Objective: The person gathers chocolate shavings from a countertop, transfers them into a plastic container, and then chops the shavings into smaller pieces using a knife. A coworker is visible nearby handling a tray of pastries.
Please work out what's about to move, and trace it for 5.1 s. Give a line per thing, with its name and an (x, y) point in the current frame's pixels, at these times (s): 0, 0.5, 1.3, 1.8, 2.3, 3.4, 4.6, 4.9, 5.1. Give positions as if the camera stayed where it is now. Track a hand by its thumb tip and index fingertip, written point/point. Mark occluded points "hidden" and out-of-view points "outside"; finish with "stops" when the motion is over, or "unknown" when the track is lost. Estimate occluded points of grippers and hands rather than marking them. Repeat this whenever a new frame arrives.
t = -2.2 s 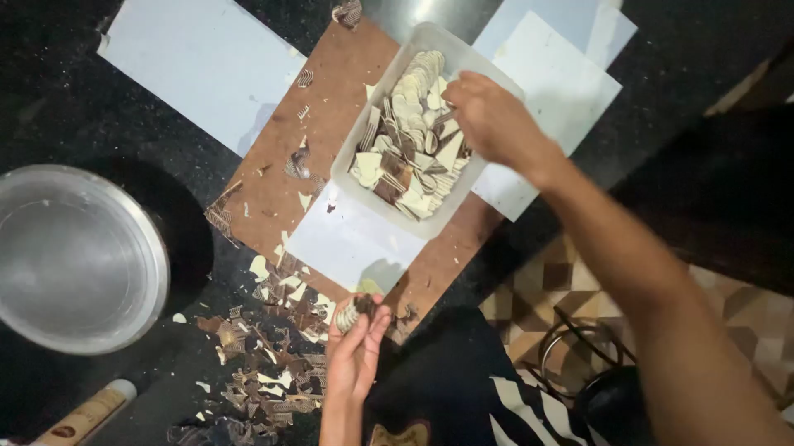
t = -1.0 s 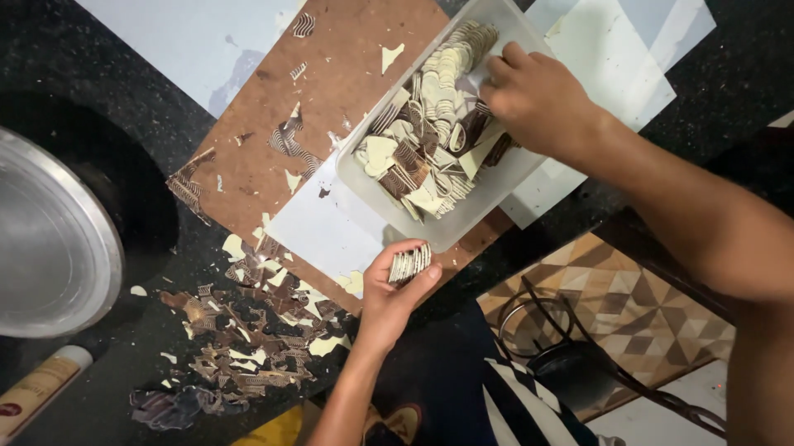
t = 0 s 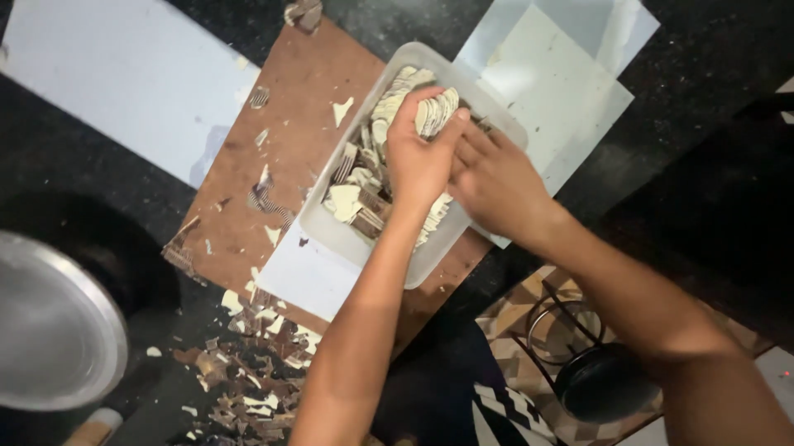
left hand: (466, 113)/(445, 93) (463, 99)/(441, 84) (431, 148)/(409, 117) (397, 257)/(395, 236) outside outside outside/(290, 429) outside/(288, 436) outside/(276, 444)
right hand: (448, 182)/(444, 146) (463, 163)/(455, 149) (461, 157)/(459, 117) (458, 167)/(465, 152) (255, 415)/(245, 406) (253, 443)/(250, 440) outside outside outside

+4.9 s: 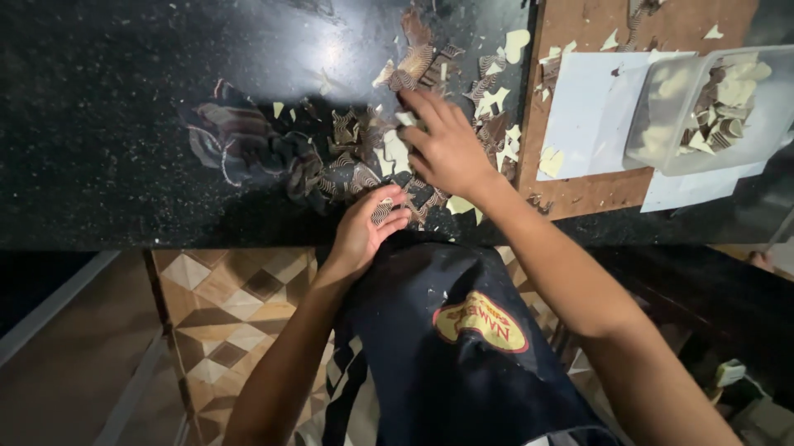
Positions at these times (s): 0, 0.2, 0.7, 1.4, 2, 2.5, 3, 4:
small bunch of brown striped chocolate pieces: (383, 211) (375, 209) (366, 210) (369, 228) (379, 194) (412, 212) (413, 206) (407, 197)
left hand: (377, 195)/(395, 189) (362, 195)/(385, 184) (345, 198)/(372, 186) (351, 212)/(381, 215) (403, 200)/(386, 161) (401, 200)/(416, 204) (397, 186)/(422, 186) (395, 184)/(411, 183)
right hand: (416, 157)/(405, 133) (415, 157)/(418, 139) (400, 163)/(401, 137) (506, 142)/(511, 110) (480, 163)/(479, 153) (424, 203)/(418, 193) (441, 170)/(443, 162) (489, 171)/(501, 154)

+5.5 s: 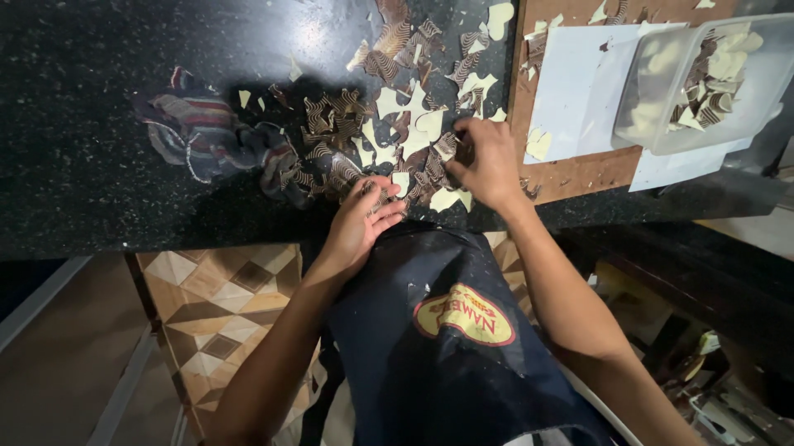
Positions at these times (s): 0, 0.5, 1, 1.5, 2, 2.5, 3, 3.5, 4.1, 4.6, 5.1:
small bunch of brown striped chocolate pieces: (376, 196) (379, 196) (416, 182) (396, 198) (374, 197) (337, 189) (324, 193) (363, 198) (398, 195) (378, 229) (351, 230)
left hand: (372, 186)/(387, 184) (376, 186)/(388, 182) (419, 187)/(418, 187) (388, 183)/(407, 185) (368, 189)/(379, 183) (315, 178)/(332, 174) (307, 178)/(321, 173) (339, 185)/(363, 182) (384, 187)/(397, 182) (370, 209)/(384, 202) (338, 218)/(344, 208)
right hand: (451, 166)/(459, 129) (451, 150)/(454, 130) (441, 174)/(436, 148) (435, 160)/(438, 145) (459, 185)/(458, 170) (433, 167)/(442, 158) (429, 144)/(441, 115) (378, 193)/(378, 175) (406, 195)/(405, 183) (444, 44)/(453, 28) (386, 160)/(383, 134)

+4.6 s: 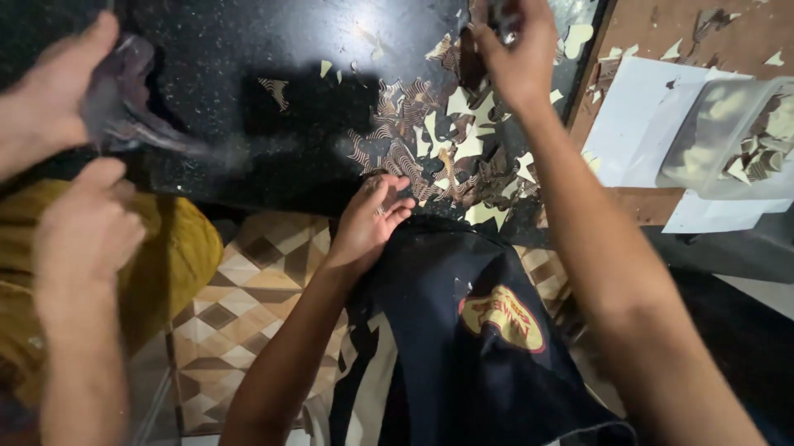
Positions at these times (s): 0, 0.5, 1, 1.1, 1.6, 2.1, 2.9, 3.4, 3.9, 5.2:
small bunch of brown striped chocolate pieces: (382, 204) (355, 201) (349, 200) (347, 198) (361, 188) (397, 177) (432, 192) (420, 180) (463, 141) (496, 167)
left hand: (378, 183)/(394, 180) (345, 186)/(353, 178) (340, 184)/(348, 180) (338, 182)/(348, 177) (360, 174)/(370, 172) (399, 162)/(406, 160) (434, 178)/(452, 181) (421, 167)/(438, 170) (489, 150)/(478, 148) (484, 166)/(481, 174)
right hand: (484, 27)/(496, 11) (402, 134)/(403, 106) (420, 160)/(419, 133) (428, 148)/(441, 137) (481, 214)/(506, 179) (571, 178)/(598, 150) (493, 175)/(514, 141) (518, 138)/(523, 127) (518, 135)/(513, 138) (514, 182)/(522, 152)

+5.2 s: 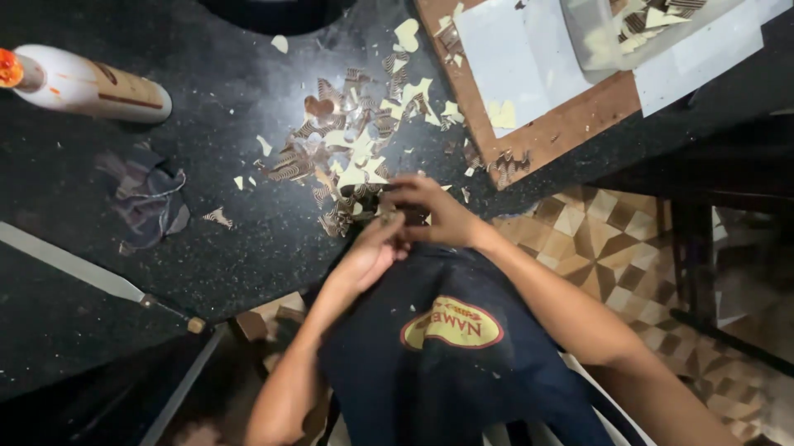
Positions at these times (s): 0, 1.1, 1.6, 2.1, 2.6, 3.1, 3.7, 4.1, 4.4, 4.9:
clear plastic container of chocolate pieces: (639, 27) (639, 27) (639, 27) (639, 27) (639, 27) (639, 27) (639, 27) (639, 27) (639, 27) outside
small bunch of brown striped chocolate pieces: (395, 217) outside hidden hidden hidden hidden hidden hidden hidden hidden
small flat white chocolate piece: (501, 114) (501, 114) (501, 114) (501, 114) (501, 114) (501, 114) (501, 114) (536, 91) hidden hidden
large jagged white chocolate piece: hidden hidden hidden hidden hidden hidden (268, 208) (291, 206) (297, 201) hidden
left hand: (396, 216)/(402, 221) (451, 193)/(438, 183) (347, 230)/(293, 227) (303, 282)/(263, 268) (290, 268)/(274, 256) (358, 193)/(317, 148) (240, 193)/(227, 165) (255, 206)/(247, 194) (270, 194)/(259, 187) (514, 80)/(494, 18)
right hand: (403, 227)/(391, 202) outside (553, 138)/(548, 108) (390, 57)/(378, 27) (378, 97)/(356, 67) (504, 29)/(499, 23) (536, 107)/(542, 81) (555, 82)/(557, 75) (672, 18)/outside (660, 37)/(673, 9)

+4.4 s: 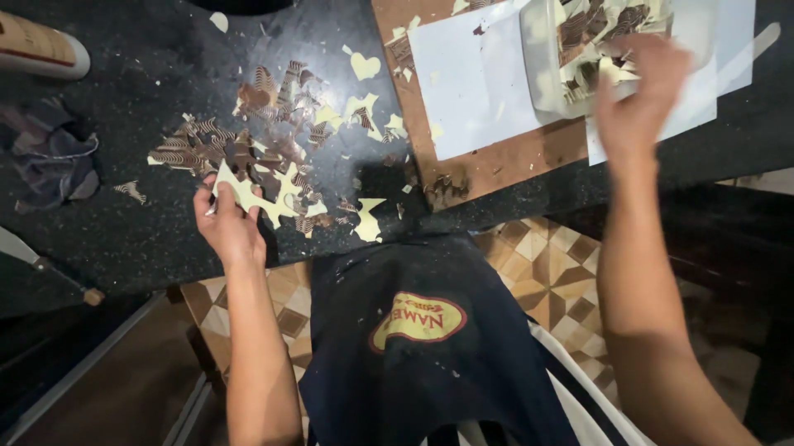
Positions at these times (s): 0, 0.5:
clear plastic container of chocolate pieces: (614, 43) (647, 43)
white paper sheet with a chocolate spot: (478, 79) (497, 83)
left hand: (224, 186)/(215, 178) (467, 112)/(452, 52)
right hand: (608, 79)/(618, 49) (605, 92)/(616, 69)

